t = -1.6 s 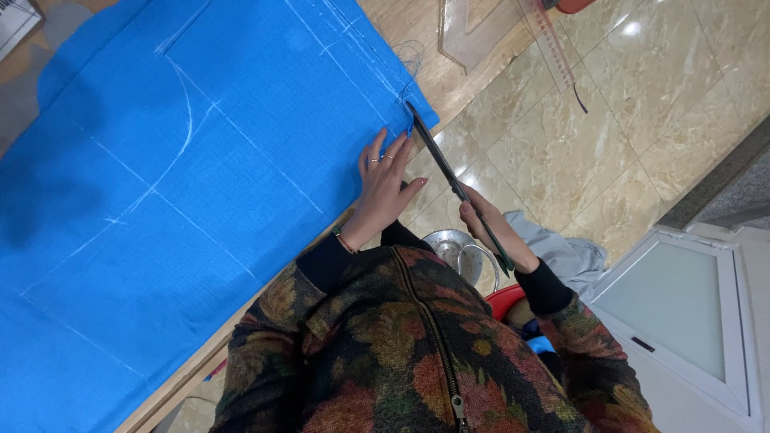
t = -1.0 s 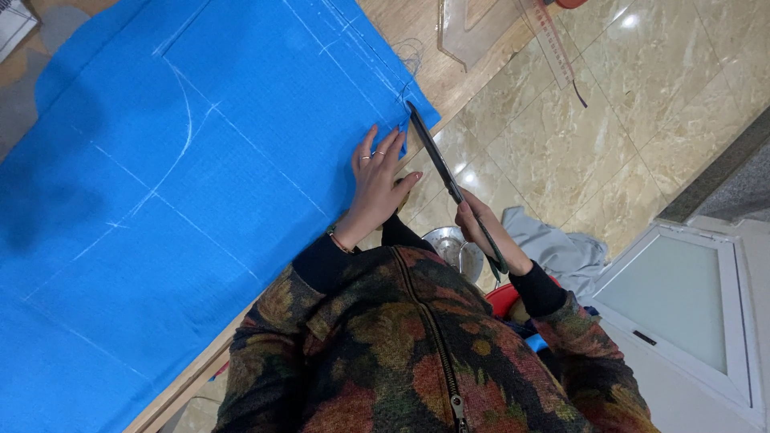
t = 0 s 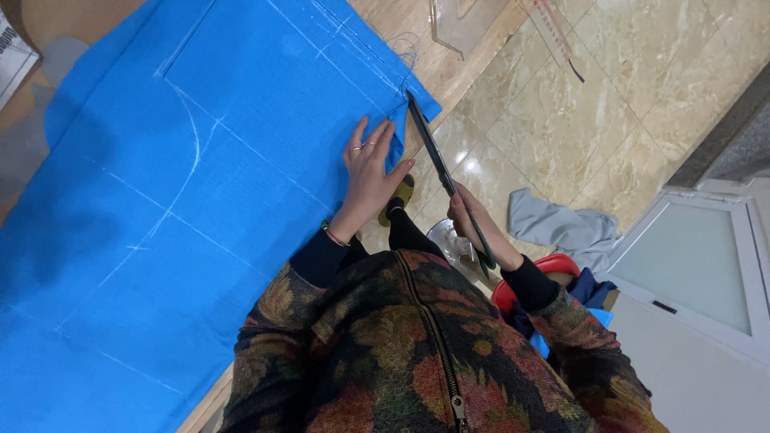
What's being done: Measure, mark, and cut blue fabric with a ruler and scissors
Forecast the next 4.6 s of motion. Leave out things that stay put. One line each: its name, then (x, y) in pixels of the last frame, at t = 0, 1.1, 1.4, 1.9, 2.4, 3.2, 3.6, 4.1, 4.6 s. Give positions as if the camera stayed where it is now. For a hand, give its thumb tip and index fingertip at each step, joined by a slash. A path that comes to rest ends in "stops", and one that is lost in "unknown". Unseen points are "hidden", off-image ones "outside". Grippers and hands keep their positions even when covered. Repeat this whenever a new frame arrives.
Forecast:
large dark tailor's scissors: (448, 182) (440, 197) (433, 192) (427, 190) (424, 188) (420, 182) (418, 177) (414, 179) (433, 179)
right hand: (457, 192)/(439, 181) (447, 202)/(424, 206) (438, 201)/(420, 209) (429, 199)/(413, 202) (428, 197)/(406, 201) (424, 189)/(402, 196) (423, 185)/(400, 192) (426, 185)/(396, 194) (442, 182)/(413, 193)

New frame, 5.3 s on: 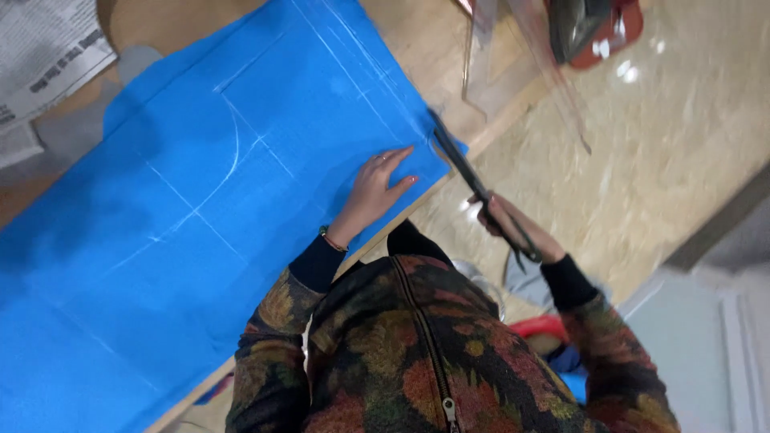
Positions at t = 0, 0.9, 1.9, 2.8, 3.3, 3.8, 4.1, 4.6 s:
large dark tailor's scissors: (479, 189) (480, 187) (471, 181) (463, 169) (450, 153) (450, 156) (447, 148) (436, 136)
right hand: (493, 200)/(471, 214) (486, 201)/(476, 202) (477, 195)/(470, 198) (467, 181)/(467, 194) (448, 165)/(453, 175) (451, 168)/(456, 179) (446, 161)/(453, 174) (431, 145)/(437, 159)

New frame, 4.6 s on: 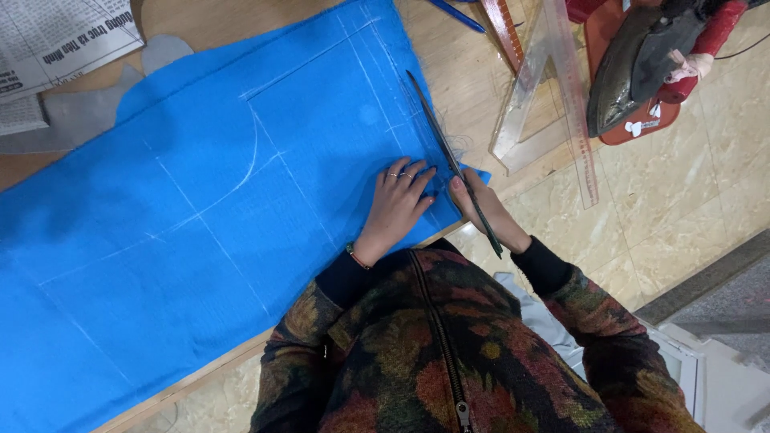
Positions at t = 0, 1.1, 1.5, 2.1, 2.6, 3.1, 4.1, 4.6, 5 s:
large dark tailor's scissors: (454, 165) (445, 145) (435, 124) (430, 116) (426, 109) (420, 97) (484, 212) (504, 212) (495, 212)
narrow blue fabric strip: hidden hidden hidden hidden hidden hidden (437, 97) (503, 104) (508, 100)
left hand: (434, 197)/(434, 171) (435, 199)/(432, 175) (434, 197)/(432, 175) (433, 199)/(432, 175) (435, 199)/(433, 174) (436, 200)/(432, 175) (432, 185)/(435, 164) (422, 142)/(440, 138) (423, 141)/(432, 139)
right hand: (448, 175)/(449, 187) (447, 147)/(445, 169) (434, 130)/(436, 153) (431, 121)/(429, 149) (429, 113)/(427, 140) (420, 100)/(422, 127) (496, 215)/(476, 230) (510, 224)/(491, 222) (498, 230)/(485, 223)

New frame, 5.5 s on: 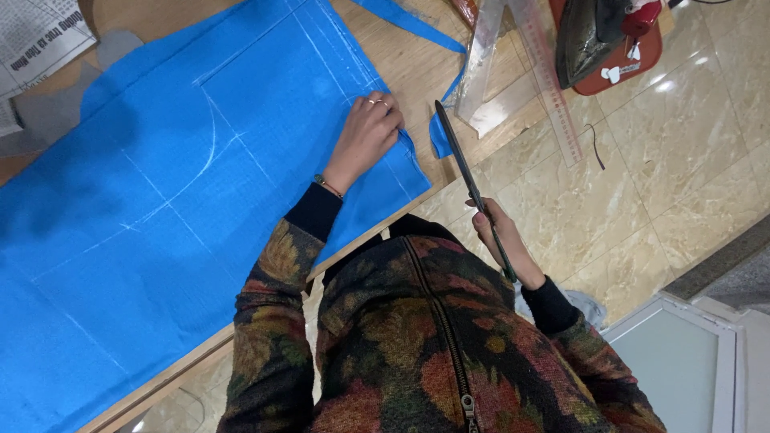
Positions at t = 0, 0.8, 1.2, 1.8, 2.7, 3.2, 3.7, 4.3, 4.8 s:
large dark tailor's scissors: (474, 192) (467, 194) (464, 194) (465, 192) (461, 195) (452, 200) stops
left hand: (394, 125)/(396, 129) (380, 141)/(383, 145) (380, 143)/(384, 147) (383, 136)/(381, 120) (311, 77)/(280, 68) (326, 69)/(305, 56) (330, 72)/(311, 56) (355, 126)/(342, 119) (384, 145)/(368, 114)
right hand: (477, 210)/(467, 205) (466, 213)/(462, 201) (464, 213)/(460, 202) (467, 212)/(462, 202) (464, 216)/(456, 202) (453, 223)/(448, 205) stops

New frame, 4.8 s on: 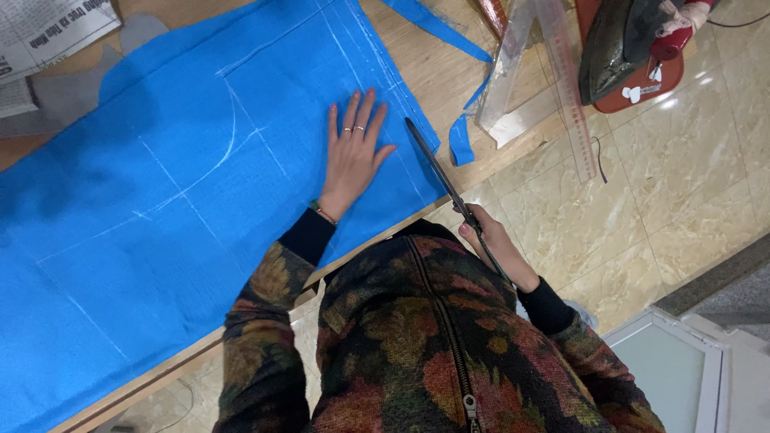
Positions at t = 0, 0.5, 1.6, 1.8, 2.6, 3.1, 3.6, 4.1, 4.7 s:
large dark tailor's scissors: (457, 201) (451, 197) (446, 196) (445, 196) (491, 191) (478, 193) (475, 199) (463, 204) (457, 198)
left hand: (397, 142)/(384, 110) (369, 113)/(326, 78) (167, 128)/(117, 114) (128, 138)/(80, 133) (425, 170)/(419, 152) (425, 176)/(417, 170) (413, 148)/(404, 130) (411, 144)/(402, 123) (414, 132)/(389, 94)
right hand: (457, 222)/(455, 207) (452, 215)/(444, 207) (448, 217)/(441, 209) (447, 218)/(440, 208) (497, 206)/(477, 202) (485, 209)/(470, 203) (478, 214)/(468, 205) (463, 223)/(464, 207) (455, 212)/(451, 197)

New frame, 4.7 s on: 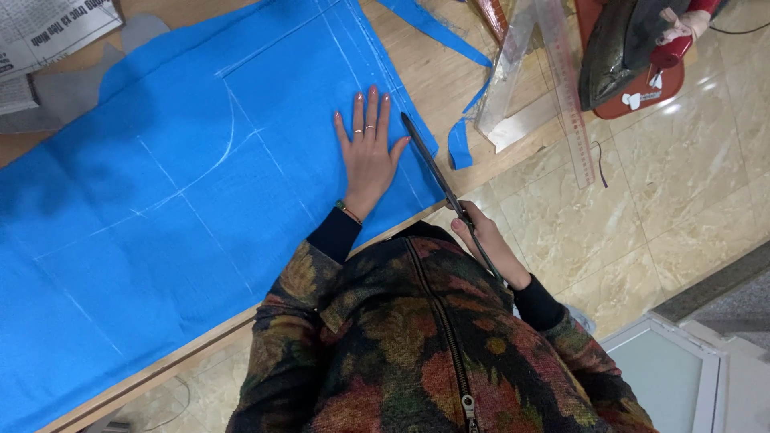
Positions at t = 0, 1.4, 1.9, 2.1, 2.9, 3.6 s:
large dark tailor's scissors: (454, 201) (437, 181) (412, 163) (412, 159) (423, 161) (448, 156)
left hand: (412, 134)/(387, 95) (352, 100)/(312, 80) (373, 116)/(333, 79) (366, 116)/(327, 80) (256, 181)/(210, 164) (126, 254)/(80, 246)
right hand: (451, 215)/(448, 199) (438, 201)/(432, 185) (406, 196)/(415, 146) (409, 192)/(417, 144) (412, 190)/(426, 145) (445, 185)/(455, 138)

